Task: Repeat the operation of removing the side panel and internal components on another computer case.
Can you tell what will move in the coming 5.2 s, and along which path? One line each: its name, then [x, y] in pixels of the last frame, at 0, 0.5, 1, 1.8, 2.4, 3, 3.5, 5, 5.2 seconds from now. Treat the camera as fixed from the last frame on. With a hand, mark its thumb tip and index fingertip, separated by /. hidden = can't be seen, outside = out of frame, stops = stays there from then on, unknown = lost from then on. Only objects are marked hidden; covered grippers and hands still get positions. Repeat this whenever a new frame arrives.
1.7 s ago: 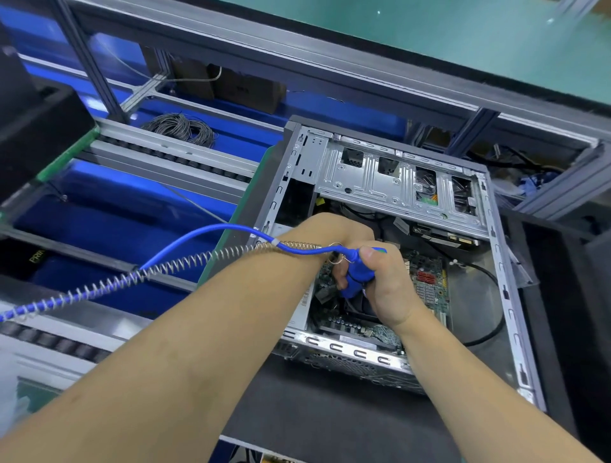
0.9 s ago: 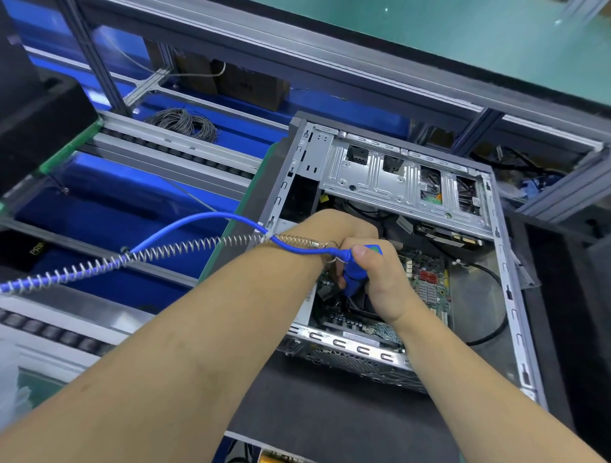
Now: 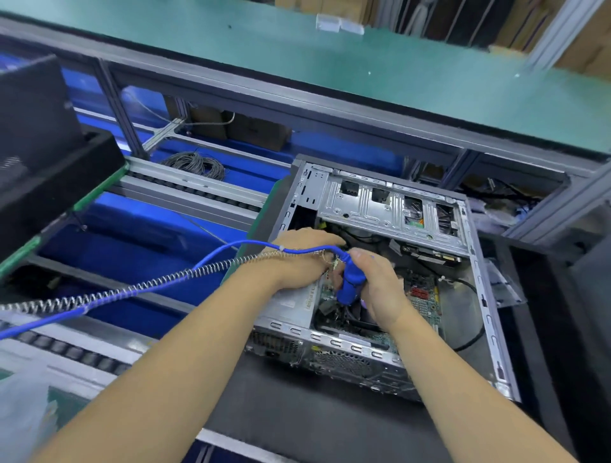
right hand: [346, 247]/[339, 274] [347, 256]/[339, 281] [346, 248]/[338, 277] [349, 261]/[344, 283] [357, 243]/[344, 273] [347, 249]/[337, 275] [347, 251]/[334, 279] [342, 258]/[340, 279] [350, 252]/[337, 277]

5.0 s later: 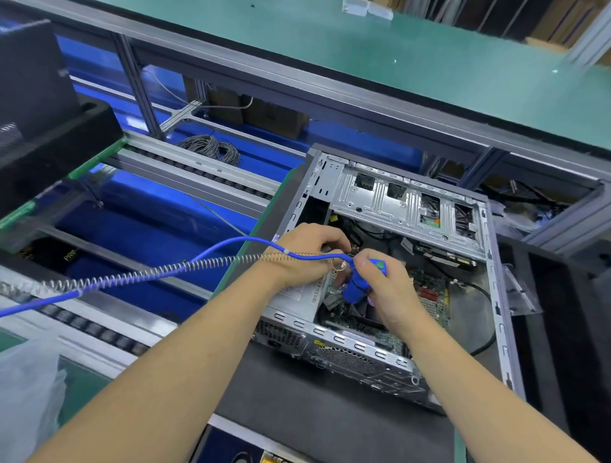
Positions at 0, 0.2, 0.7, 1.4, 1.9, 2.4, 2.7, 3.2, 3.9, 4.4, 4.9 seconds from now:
right hand: [352, 254]/[348, 275] [362, 249]/[345, 273] [351, 255]/[343, 281] [360, 242]/[347, 268] [362, 244]/[348, 265] [361, 245]/[347, 275] [361, 257]/[351, 283] [362, 260]/[351, 282] [358, 260]/[347, 284] [347, 262]/[345, 285] [354, 250]/[343, 275]

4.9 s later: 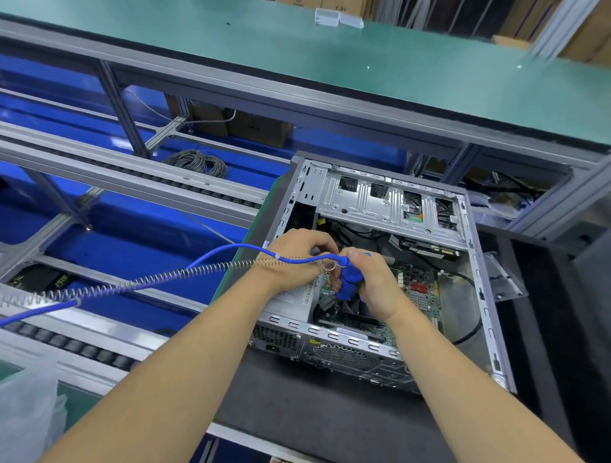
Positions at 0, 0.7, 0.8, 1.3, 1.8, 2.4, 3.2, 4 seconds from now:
blue corded electric screwdriver: [349, 279] [351, 258] [352, 258] [328, 233] [138, 353] outside hidden hidden
left hand: [330, 260]/[335, 260] [351, 278]/[354, 243] [368, 275]/[361, 220] [322, 200]/[323, 222] [155, 237]/[142, 267] [139, 331]/[152, 325] [345, 254]/[342, 244] [336, 270]/[339, 259]
right hand: [341, 250]/[333, 275] [353, 228]/[354, 226] [345, 211]/[348, 216] [312, 258]/[307, 230] [138, 373]/[149, 336] outside/[125, 449] [356, 314]/[366, 259] [356, 321]/[357, 260]

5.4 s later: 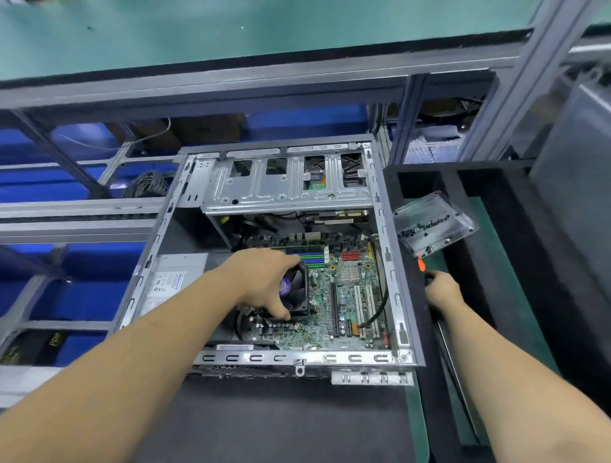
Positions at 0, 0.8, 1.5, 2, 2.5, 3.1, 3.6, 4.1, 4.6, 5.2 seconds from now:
long screwdriver with orange and black handle: [438, 320] [430, 270] [428, 98] [216, 184] [210, 188] [203, 189] [202, 190] [209, 194] [194, 207] [196, 193]
left hand: [287, 318]/[293, 264] [290, 318]/[296, 262] [236, 267]/[250, 265] [215, 256]/[240, 251] [222, 253]/[248, 248] [222, 253]/[249, 250] [230, 256]/[251, 251] [245, 269]/[246, 278] [247, 277]/[247, 285] [251, 274]/[232, 288]
right hand: [414, 285]/[418, 285] [428, 278]/[430, 283] [375, 8]/[369, 32] [215, 139]/[207, 137] [202, 134]/[197, 133] [197, 138]/[184, 135] [192, 140]/[184, 134] [141, 157]/[143, 152] [6, 47]/[38, 108] [64, 65]/[148, 103]

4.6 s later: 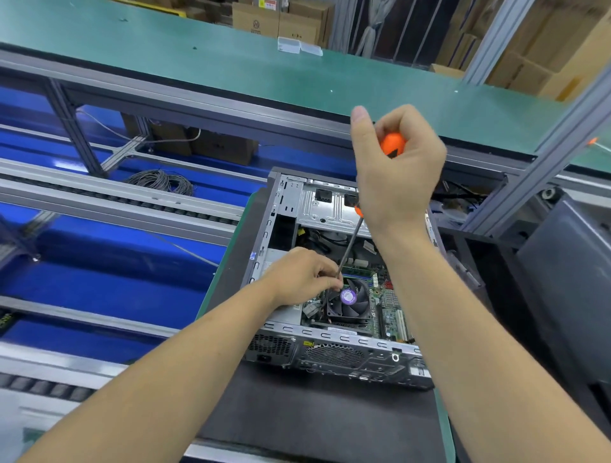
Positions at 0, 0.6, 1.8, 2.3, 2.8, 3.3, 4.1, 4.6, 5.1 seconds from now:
long screwdriver with orange and black handle: [361, 219] [356, 209] [356, 217] [351, 220] [345, 219] [348, 220] [346, 222] [351, 222] [354, 220]
right hand: [359, 110]/[376, 147] [354, 119]/[390, 152] [346, 163]/[411, 159] [339, 165]/[387, 156] [369, 178]/[345, 158] [357, 181]/[353, 164] [350, 171]/[356, 164] [337, 163]/[373, 166] [338, 173]/[377, 158]

